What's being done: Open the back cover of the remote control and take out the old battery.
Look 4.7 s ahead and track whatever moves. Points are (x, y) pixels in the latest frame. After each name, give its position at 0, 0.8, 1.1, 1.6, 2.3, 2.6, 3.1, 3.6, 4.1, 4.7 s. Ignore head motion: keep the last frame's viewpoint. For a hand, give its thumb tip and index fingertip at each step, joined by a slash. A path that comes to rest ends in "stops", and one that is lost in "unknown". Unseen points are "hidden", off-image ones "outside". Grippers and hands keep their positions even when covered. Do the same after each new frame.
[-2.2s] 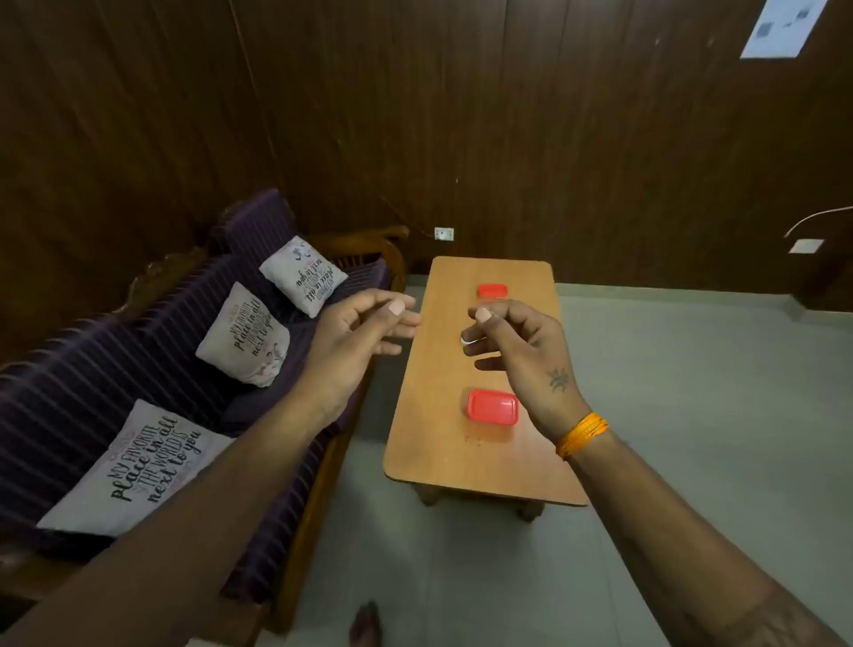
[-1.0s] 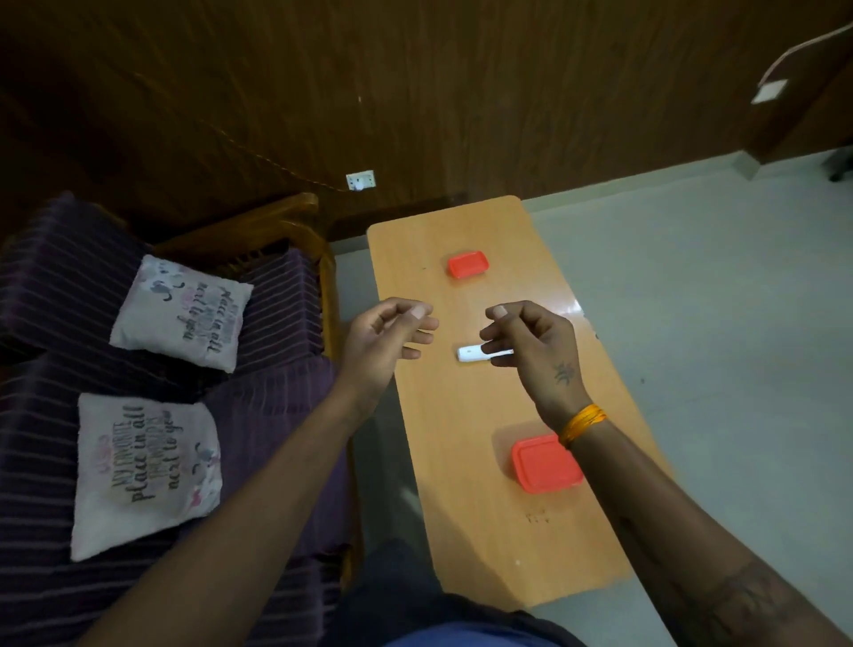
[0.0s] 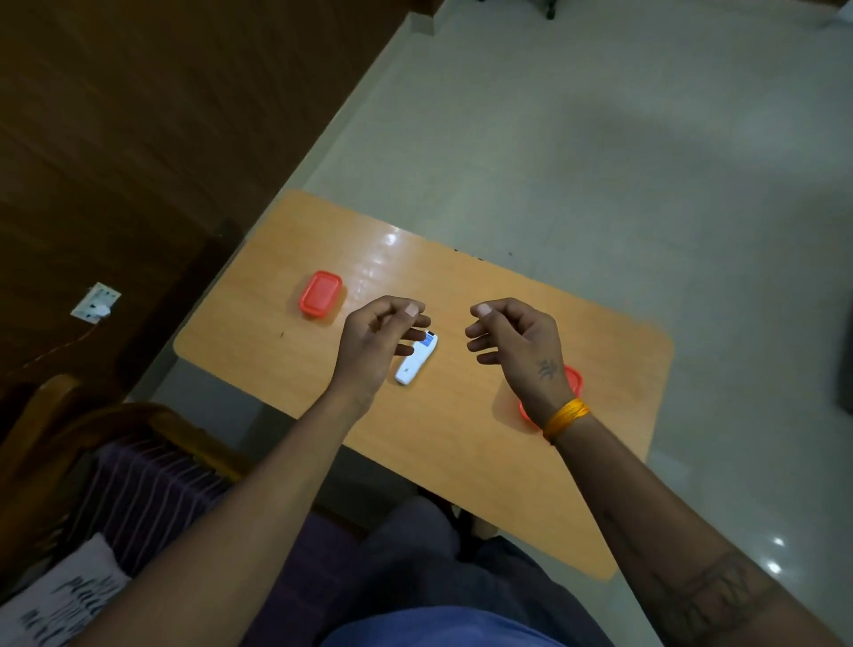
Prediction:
white remote control: (416, 359) (416, 359) (416, 359) (416, 359) (413, 355) (395, 371) stops
white battery cover: (408, 372) (408, 372) (408, 372) (408, 372) (400, 379) stops
left hand: (409, 309)/(420, 310) (394, 317)/(403, 322) (399, 340)/(405, 342) (392, 357)/(397, 358) (375, 373)/(379, 378) (381, 363)/(388, 373) (386, 366)/(394, 366) (389, 369)/(390, 379) (387, 367)/(391, 373) (389, 365)/(397, 364)
right hand: (487, 308)/(475, 315) (445, 333)/(440, 340) (436, 344)/(430, 349) (429, 359)/(425, 366) (392, 368)/(415, 371) (384, 386)/(399, 399) (390, 381)/(393, 387) (390, 376)/(389, 388) (389, 372)/(388, 386) (389, 373)/(391, 381)

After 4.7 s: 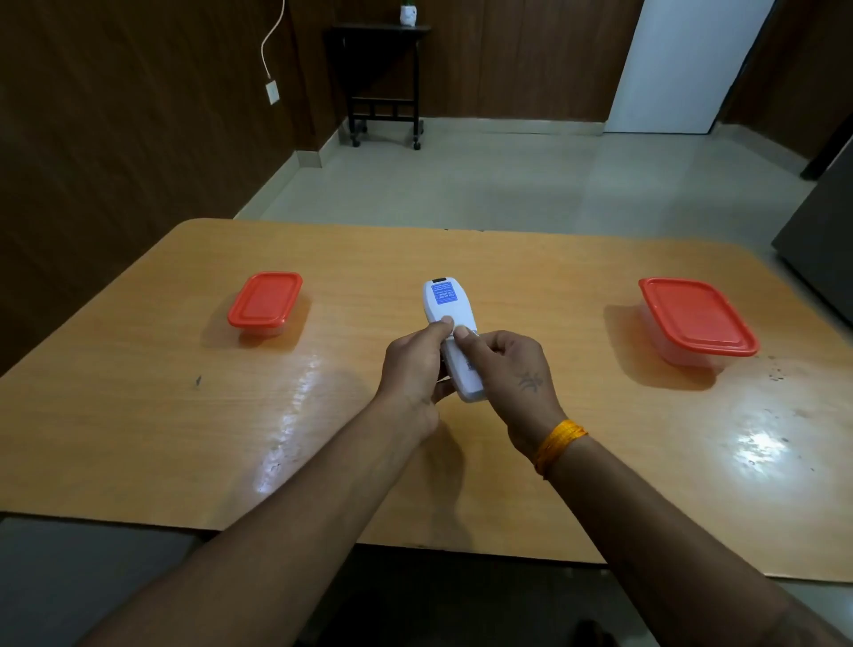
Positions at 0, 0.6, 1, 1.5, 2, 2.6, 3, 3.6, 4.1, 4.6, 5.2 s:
white remote control: (453, 336) (443, 334) (442, 352) (457, 357) (449, 353) (447, 353) (452, 362) (441, 367) (443, 369) (431, 362) (445, 377)
white battery cover: (464, 371) (465, 364) (494, 345) (517, 371) hidden hidden hidden hidden (528, 372) stops
blue battery: hidden hidden (462, 372) (473, 376) (463, 375) (457, 388) (460, 398) (449, 396) (450, 398) (444, 385) hidden
blue battery: hidden hidden (453, 375) (465, 377) (456, 378) (451, 388) (453, 398) hidden hidden (436, 387) (436, 406)
left hand: (449, 323)/(456, 329) (443, 332)/(447, 335) (439, 342)/(442, 343) (451, 347)/(456, 346) (444, 340)/(447, 335) (448, 341)/(446, 334) (452, 349)/(454, 345) (447, 355)/(439, 352) (448, 361)/(440, 356) (433, 352)/(429, 354) (442, 384)/(451, 372)
right hand: (461, 325)/(461, 355) (447, 364)/(469, 353) (492, 344)/(504, 342) (501, 377)/(531, 365) (467, 374)/(470, 361) (455, 370)/(461, 366) (458, 368)/(470, 374) (453, 396)/(446, 388) (457, 406)/(461, 401) (459, 396)/(449, 395) (450, 355)/(460, 387)

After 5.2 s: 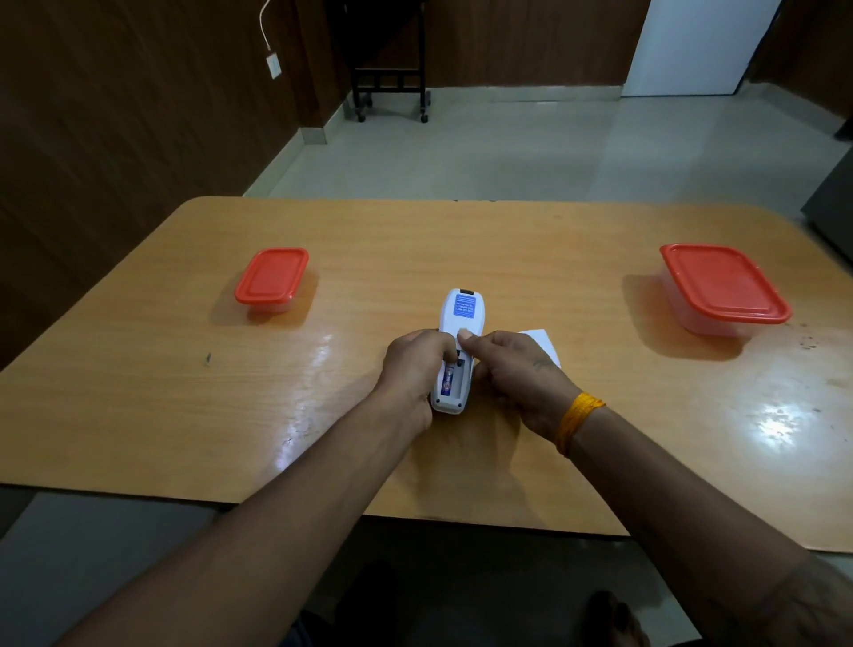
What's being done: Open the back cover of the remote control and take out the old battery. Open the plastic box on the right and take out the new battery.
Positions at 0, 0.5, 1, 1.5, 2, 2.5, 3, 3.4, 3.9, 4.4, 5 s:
white remote control: (457, 350) (458, 341) (473, 340) (456, 358) stops
blue battery: (448, 379) (445, 377) (459, 360) (434, 380) (428, 350) (560, 386) (618, 392) (617, 393) (618, 398) stops
left hand: (453, 357)/(463, 345) (443, 352)/(455, 343) (463, 354)/(458, 348) (429, 370)/(433, 359) (431, 359)/(434, 334) (555, 377)/(539, 364) (621, 397)/(611, 382) (619, 402)/(600, 370) (624, 383)/(611, 361) (670, 322)/(674, 311) (684, 274)/(691, 286)
right hand: (462, 327)/(473, 360) (456, 325)/(469, 355) (469, 323)/(481, 358) (453, 334)/(477, 370) (486, 345)/(500, 365) (582, 385)/(584, 351) (640, 394)/(640, 395) (633, 387)/(634, 397) (645, 377)/(641, 387) (728, 322)/(744, 300) (742, 293)/(751, 299)

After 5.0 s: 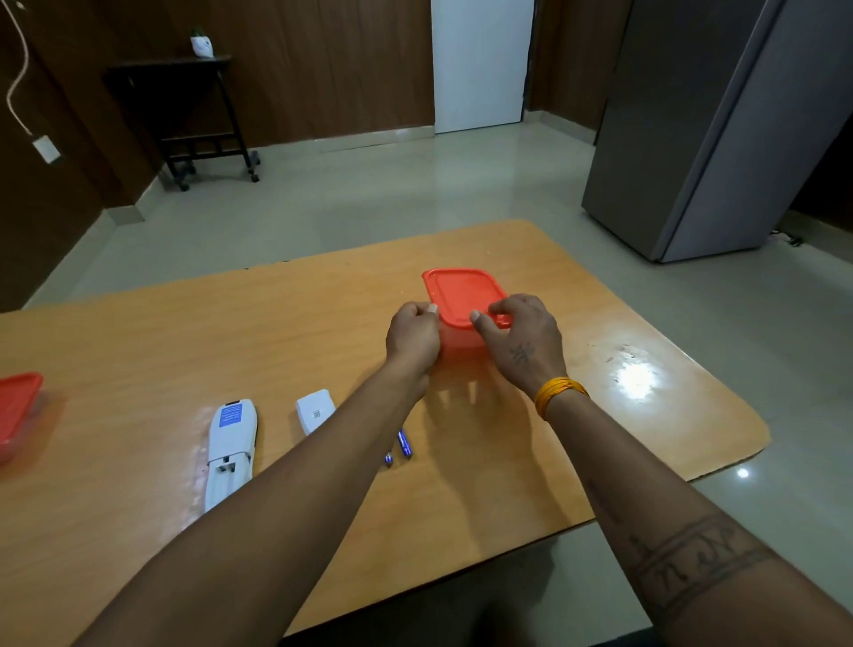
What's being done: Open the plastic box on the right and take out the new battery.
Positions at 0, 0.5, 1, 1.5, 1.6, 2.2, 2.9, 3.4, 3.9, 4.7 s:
large clear plastic box: (465, 326) (402, 320) (374, 394) (337, 369) (335, 369) (351, 366) (366, 375) (386, 349) (401, 356) (387, 361)
large red plastic lid: (467, 296) (402, 293) (381, 377) (348, 347) (352, 345) (341, 338) (391, 314) (501, 348) (505, 388) (508, 409)
left hand: (432, 304)/(442, 313) (394, 340)/(363, 314) (360, 427)/(336, 343) (385, 384)/(320, 323) (381, 379)/(318, 321) (381, 376)/(344, 327) (326, 369)/(326, 336) (322, 338)/(337, 334) (345, 359)/(340, 335) (369, 375)/(357, 375)
right hand: (475, 311)/(491, 311) (444, 304)/(458, 307) (439, 344)/(410, 336) (338, 383)/(354, 345) (343, 383)/(355, 344) (362, 343)/(369, 333) (423, 289)/(422, 294) (548, 297)/(555, 287) (525, 331)/(531, 326) (437, 366)/(444, 352)

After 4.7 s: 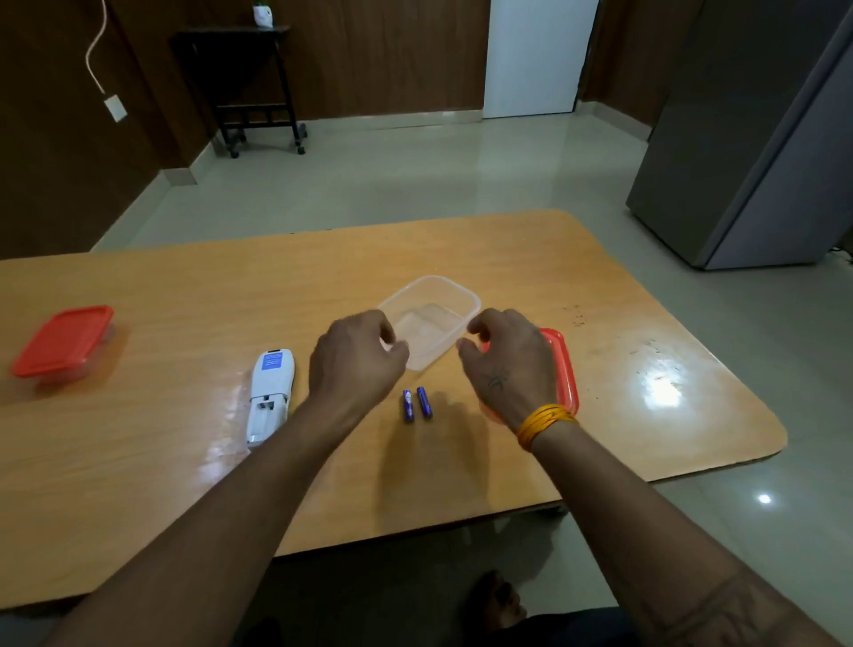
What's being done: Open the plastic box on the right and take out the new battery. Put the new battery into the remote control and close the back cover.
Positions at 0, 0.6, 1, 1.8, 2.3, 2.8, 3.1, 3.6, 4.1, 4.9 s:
blue battery: (424, 402) (425, 393) (430, 309) (442, 316) (442, 316) (442, 316) (442, 316) hidden hidden hidden
large clear plastic box: (426, 321) (426, 321) (426, 321) (426, 321) (426, 321) (426, 321) (426, 321) (426, 321) (416, 332) (409, 335)
large red plastic lid: (548, 372) (548, 372) (548, 372) (548, 372) (538, 376) (535, 311) (459, 289) (427, 284) (424, 308) (409, 308)
left hand: (401, 336)/(390, 335) (401, 400)/(407, 391) (400, 318)/(404, 310) (476, 350)/(480, 353) (511, 368)/(498, 349) (483, 304)/(490, 313) (417, 250)/(429, 281) (396, 283)/(393, 265) (395, 299)/(396, 285) (385, 277)/(371, 302)
right hand: (465, 334)/(473, 323) (425, 396)/(427, 381) (436, 312)/(435, 299) (511, 323)/(519, 311) (547, 357)/(570, 342) (540, 299)/(542, 295) (486, 293)/(477, 285) (467, 284)/(484, 284) (451, 320)/(475, 315) (456, 302)/(459, 289)

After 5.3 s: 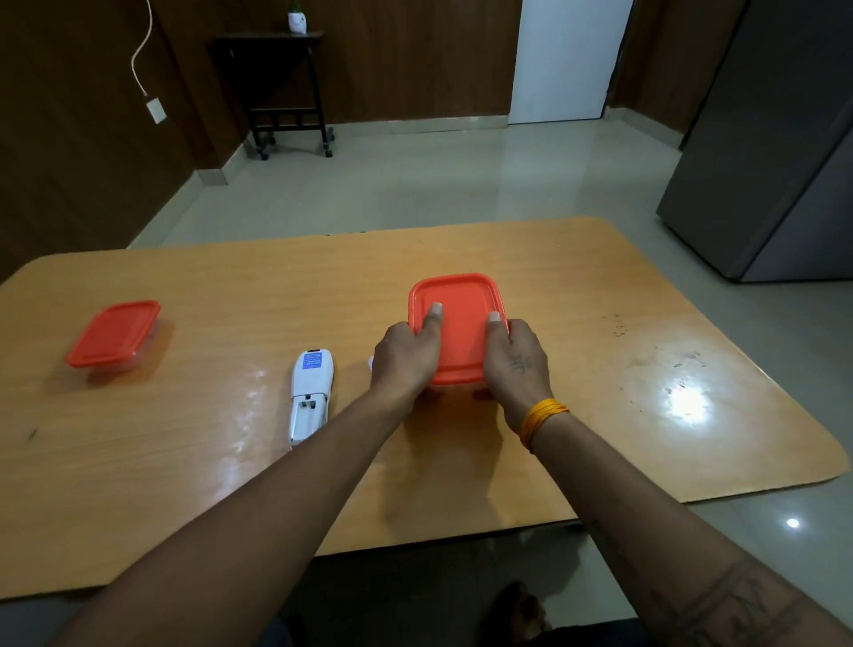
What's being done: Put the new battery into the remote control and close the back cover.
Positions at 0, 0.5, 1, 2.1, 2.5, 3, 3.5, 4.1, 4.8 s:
large clear plastic box: (457, 347) (470, 358) (461, 360) (571, 261) (597, 231) (594, 229) (591, 226) (591, 226) hidden
large red plastic lid: (457, 327) (473, 344) (461, 347) (571, 244) (600, 215) (597, 211) (595, 211) (595, 211) hidden
left hand: (434, 299)/(428, 340) (461, 313)/(440, 341) (432, 269)/(442, 318) (527, 268)/(535, 261) (566, 236)/(571, 229) (567, 226)/(568, 222) (563, 212)/(565, 222) (381, 277)/(397, 292) (70, 364)/(68, 348)
right hand: (497, 306)/(492, 330) (515, 279)/(491, 335) (502, 283)/(500, 343) (609, 250)/(601, 252) (635, 232)/(628, 220) (627, 220)/(630, 213) (613, 224)/(610, 219) (449, 293)/(439, 296) (152, 366)/(158, 331)

